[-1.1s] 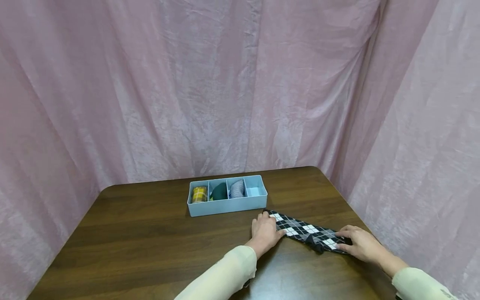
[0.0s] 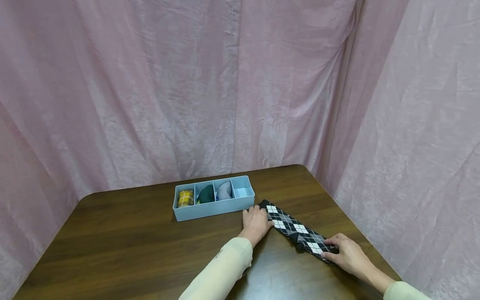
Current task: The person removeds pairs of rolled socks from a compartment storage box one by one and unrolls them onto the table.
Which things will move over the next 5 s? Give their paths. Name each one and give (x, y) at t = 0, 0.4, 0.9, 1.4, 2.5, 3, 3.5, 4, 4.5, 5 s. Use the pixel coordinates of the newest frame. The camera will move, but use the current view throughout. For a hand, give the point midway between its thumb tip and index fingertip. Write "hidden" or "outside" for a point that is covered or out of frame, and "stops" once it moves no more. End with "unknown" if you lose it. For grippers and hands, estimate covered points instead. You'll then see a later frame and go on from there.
left hand: (267, 218) (273, 221) (277, 219) (278, 218) (277, 218) (274, 210) stops
right hand: (319, 248) (318, 247) (316, 254) (312, 257) (308, 261) (314, 260) (317, 265) stops

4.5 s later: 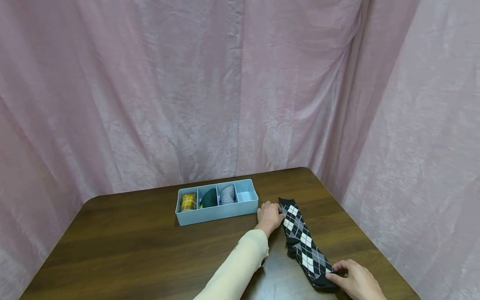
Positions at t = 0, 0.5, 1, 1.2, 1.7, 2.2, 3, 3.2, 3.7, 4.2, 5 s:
black argyle sock: (303, 242) (304, 242) (315, 243) (316, 243) (315, 242) (313, 241) (293, 250) (290, 252) (289, 253) stops
left hand: (281, 214) (281, 213) (289, 216) (290, 215) (289, 211) (285, 205) (272, 213) (269, 220) (274, 223) (276, 231) (270, 228)
right hand: (324, 271) (325, 272) (341, 272) (344, 272) (345, 269) (341, 264) (321, 282) (319, 287) (307, 276) (309, 290) (302, 273)

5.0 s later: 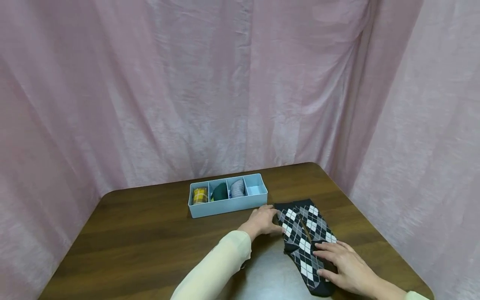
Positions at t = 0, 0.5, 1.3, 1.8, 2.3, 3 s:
left hand: (279, 220) (271, 217) (247, 204) (225, 197) (204, 193) unknown
right hand: (311, 261) (304, 238) (290, 217) (279, 211) (268, 200) unknown

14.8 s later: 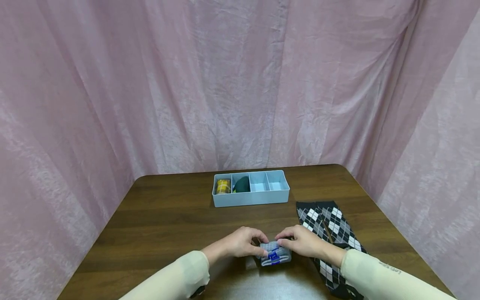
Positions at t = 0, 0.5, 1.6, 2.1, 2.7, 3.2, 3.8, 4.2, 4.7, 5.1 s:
left hand: (265, 248) (263, 243) (264, 245) (267, 257) (265, 262) stops
right hand: (274, 240) (273, 238) (272, 242) (272, 241) (273, 238) (271, 241) (271, 234) (272, 231) stops

